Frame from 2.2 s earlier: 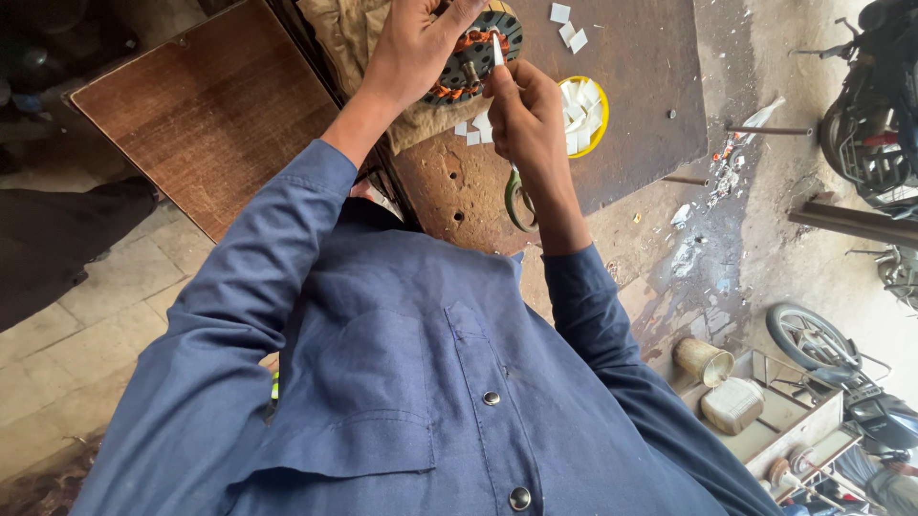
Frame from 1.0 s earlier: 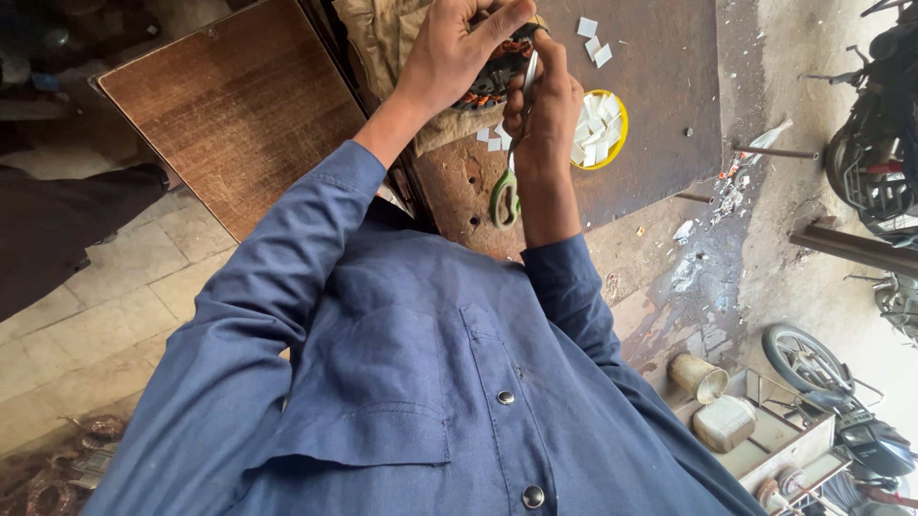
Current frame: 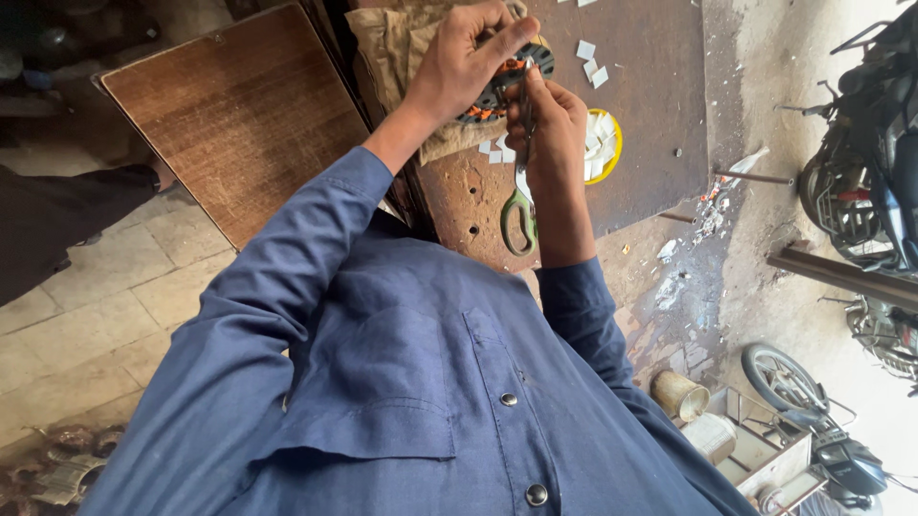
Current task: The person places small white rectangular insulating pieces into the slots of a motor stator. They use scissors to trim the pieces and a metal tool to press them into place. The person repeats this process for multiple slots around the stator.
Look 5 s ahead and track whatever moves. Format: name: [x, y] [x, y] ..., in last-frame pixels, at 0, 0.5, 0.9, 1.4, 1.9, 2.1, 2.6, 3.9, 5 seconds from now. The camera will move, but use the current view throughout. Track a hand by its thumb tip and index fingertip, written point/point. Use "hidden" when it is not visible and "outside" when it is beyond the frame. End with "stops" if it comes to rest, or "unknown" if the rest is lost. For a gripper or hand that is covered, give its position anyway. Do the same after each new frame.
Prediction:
motor stator with copper windings: [502, 82] [501, 85] [502, 84] [512, 85] [505, 86] [505, 86] [505, 86] [532, 130] [509, 80]
green-handled scissors: [522, 166] [520, 170] [522, 161] [539, 185] [674, 84] [653, 76] stops
small white insulating piece: hidden hidden hidden hidden [506, 51] [506, 47] [541, 67] hidden hidden
left hand: [529, 33]/[510, 58] [528, 36]/[495, 70] [522, 36]/[508, 58] [543, 71]/[537, 79] [506, 50]/[498, 46] [504, 46]/[498, 45] [536, 59]/[526, 58] [580, 91]/[574, 67] [528, 98]/[546, 54]
right hand: [538, 67]/[512, 94] [541, 66]/[522, 89] [552, 79]/[528, 100] [559, 109]/[536, 124] [615, 63]/[613, 72] [601, 60]/[604, 53] [533, 92]/[568, 51] [596, 115]/[591, 114] [575, 21]/[572, 9]

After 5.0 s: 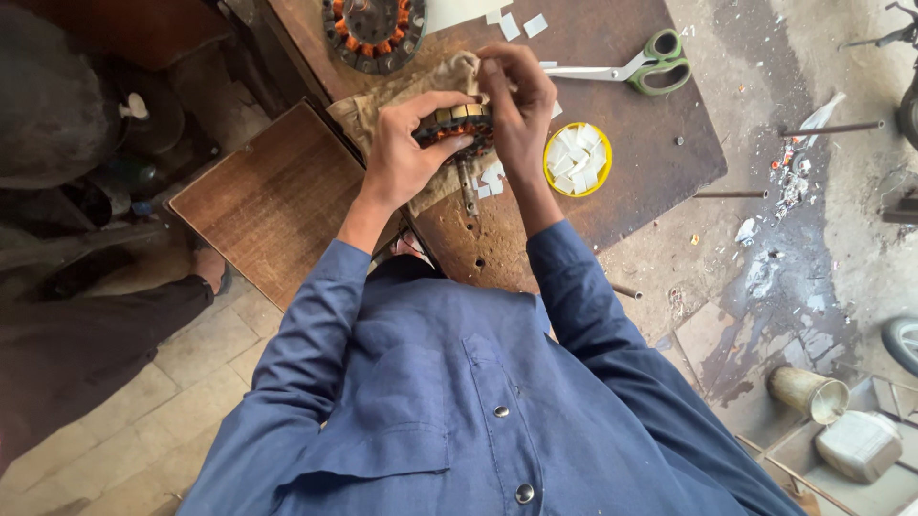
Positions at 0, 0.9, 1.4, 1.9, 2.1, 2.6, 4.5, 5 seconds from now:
motor stator with copper windings: [456, 126] [453, 110] [452, 116] [451, 117] [452, 117] [457, 116] [461, 111] [459, 104]
small white insulating piece: hidden [468, 108] [464, 114] [463, 115] [461, 113] [453, 120] hidden hidden
left hand: [472, 139]/[472, 98] [475, 116]/[455, 95] [476, 121]/[456, 104] [477, 119]/[451, 102] [474, 120]/[453, 104] [449, 120]/[432, 125] [463, 122]/[450, 121] [456, 111]/[443, 106]
right hand: [495, 60]/[487, 52] [480, 107]/[479, 100] [477, 112]/[475, 104] [475, 112]/[472, 106] [472, 114]/[469, 108] [463, 119]/[460, 113] [464, 120]/[455, 115] [455, 115]/[450, 110]

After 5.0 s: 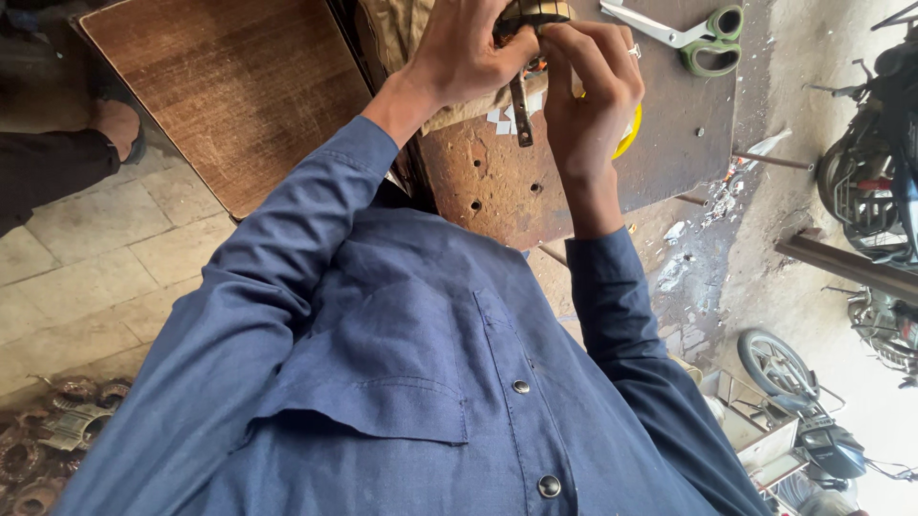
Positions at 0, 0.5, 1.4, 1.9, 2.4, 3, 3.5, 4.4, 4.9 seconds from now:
motor stator with copper windings: [525, 24] [523, 21] [519, 50] [515, 45] [516, 39] [530, 29] [526, 34] stops
left hand: [526, 32]/[514, 20] [524, 30]/outside [528, 56]/[543, 26] [524, 53]/[539, 23] [532, 49]/[540, 21] [543, 36]/[547, 12] [538, 42]/[540, 14] [534, 52]/[547, 19] [532, 49]/[551, 24]
right hand: [548, 39]/[549, 31] [548, 43]/[563, 24] [547, 53]/[567, 29] [543, 54]/[565, 30] [546, 61]/[557, 45] [565, 40]/[567, 24] [553, 47]/[572, 3] [556, 45]/[567, 24] [565, 53]/[573, 14]

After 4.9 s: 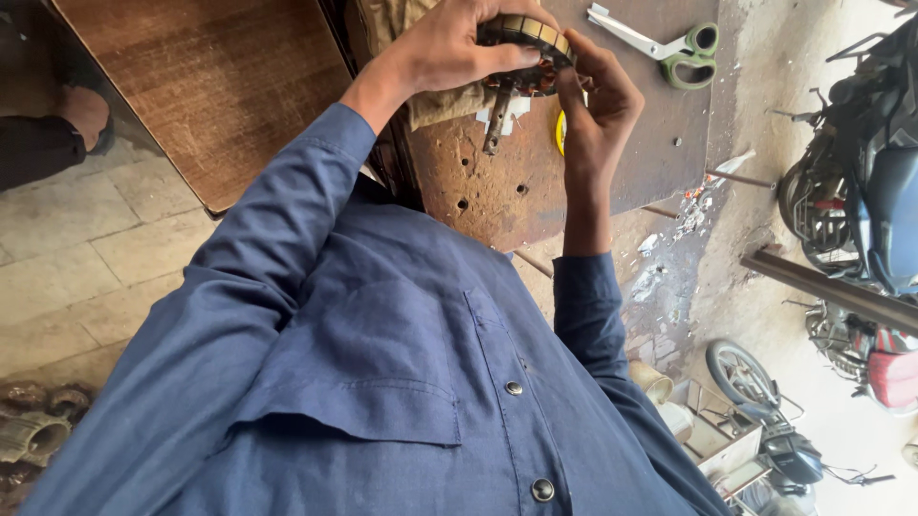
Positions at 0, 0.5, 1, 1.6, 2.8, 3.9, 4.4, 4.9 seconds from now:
left hand: [531, 61]/[549, 39] [533, 62]/[548, 45] [525, 59]/[547, 31] [524, 59]/[541, 37] [522, 50]/[513, 6] [508, 37]/[598, 22] [479, 7]/outside [513, 41]/[509, 8]
right hand: [561, 67]/[571, 32] [544, 58]/[563, 55] [542, 69]/[563, 35] [542, 61]/[564, 53] [535, 84]/[551, 66] [510, 59]/[552, 44] [574, 44]/[580, 11] [574, 30]/[574, 5]

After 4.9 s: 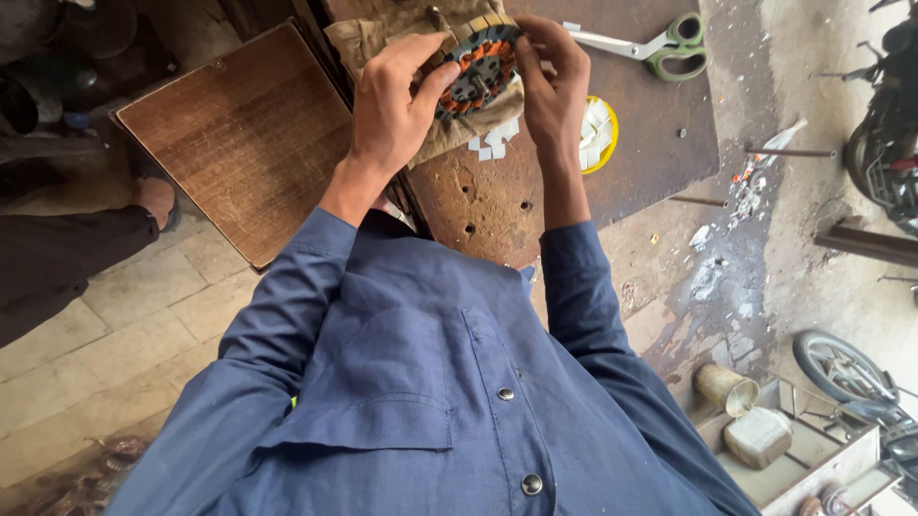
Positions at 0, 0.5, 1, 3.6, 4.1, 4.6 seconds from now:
motor stator with copper windings: [472, 66] [465, 76] [475, 106] [464, 67] stops
left hand: [454, 66]/[447, 39] [448, 70]/[448, 46] [486, 125]/[472, 90] unknown
right hand: [519, 41]/[514, 20] [511, 92]/[515, 71] [509, 126]/[511, 102] [490, 42]/[499, 33] [483, 40]/[490, 37] [485, 53]/[501, 22]

